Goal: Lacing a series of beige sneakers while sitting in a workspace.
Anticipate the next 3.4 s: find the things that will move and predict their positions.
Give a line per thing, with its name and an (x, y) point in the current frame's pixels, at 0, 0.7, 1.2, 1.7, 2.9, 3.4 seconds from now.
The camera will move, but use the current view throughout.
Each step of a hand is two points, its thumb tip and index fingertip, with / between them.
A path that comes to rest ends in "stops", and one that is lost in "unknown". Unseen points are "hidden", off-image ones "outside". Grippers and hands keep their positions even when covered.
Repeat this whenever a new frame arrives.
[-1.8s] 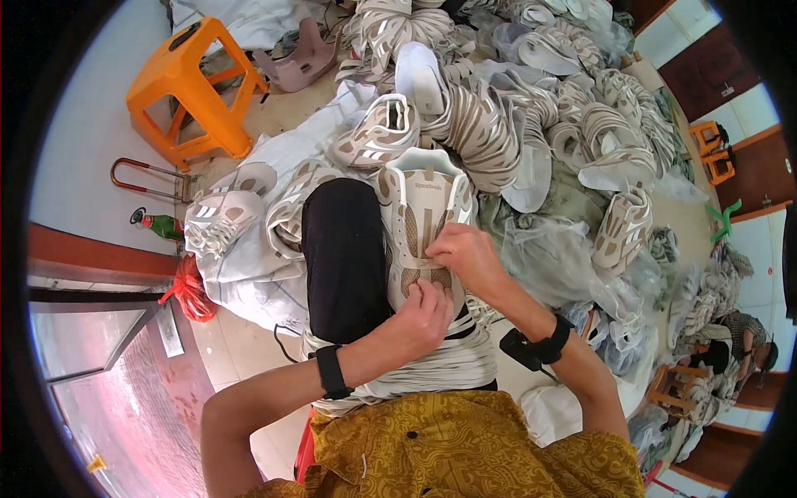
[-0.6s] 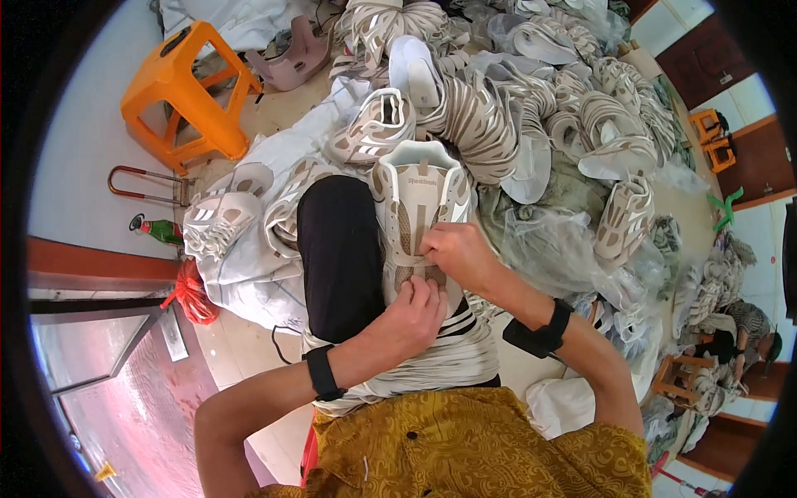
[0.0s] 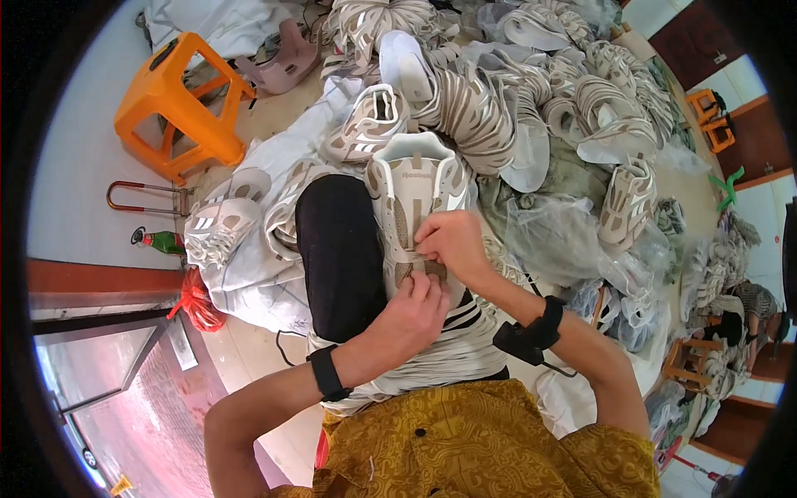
beige sneaker: (417, 215) (418, 222) (415, 224) (420, 224) (412, 234) (423, 227)
white shoelace: (415, 255) (421, 249) (418, 247) (400, 240) (411, 255) (428, 244)
left hand: (429, 311)/(439, 280) (409, 249)/(405, 244) (398, 252)/(398, 247) (316, 228)/(311, 235) (316, 188)/(334, 198) (385, 211)/(394, 228)
right hand: (423, 249)/(422, 241) (428, 247)/(426, 235) (422, 249)/(423, 237) (429, 257)/(425, 238) (462, 255)/(456, 251) (448, 242)/(463, 204)

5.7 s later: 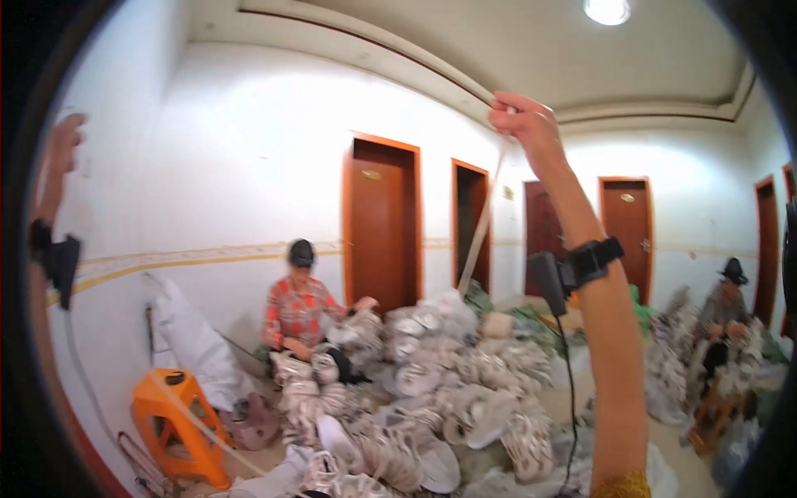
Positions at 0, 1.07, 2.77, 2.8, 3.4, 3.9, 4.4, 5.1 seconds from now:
left hand: (72, 137)/(80, 124) outside/(247, 3) outside outside outside outside outside outside
right hand: (493, 116)/(492, 105) (350, 41)/outside outside outside outside outside outside outside

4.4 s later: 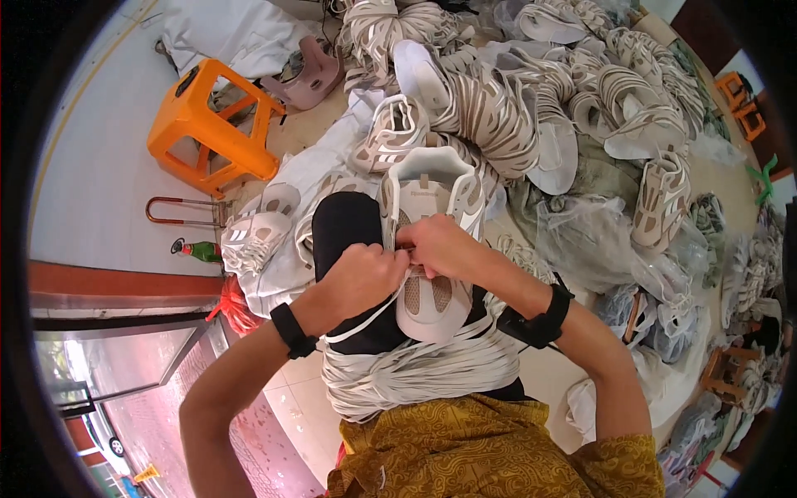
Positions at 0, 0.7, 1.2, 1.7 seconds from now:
white shoelace: (410, 270) (433, 269) (455, 272) (456, 253)
left hand: (394, 271)/(390, 267) (410, 258)/(412, 258) (456, 252)/(441, 261) (455, 233)/(444, 248)
right hand: (415, 259)/(405, 253) (466, 240)/(462, 240) (475, 279)/(469, 271) (468, 254)/(470, 254)

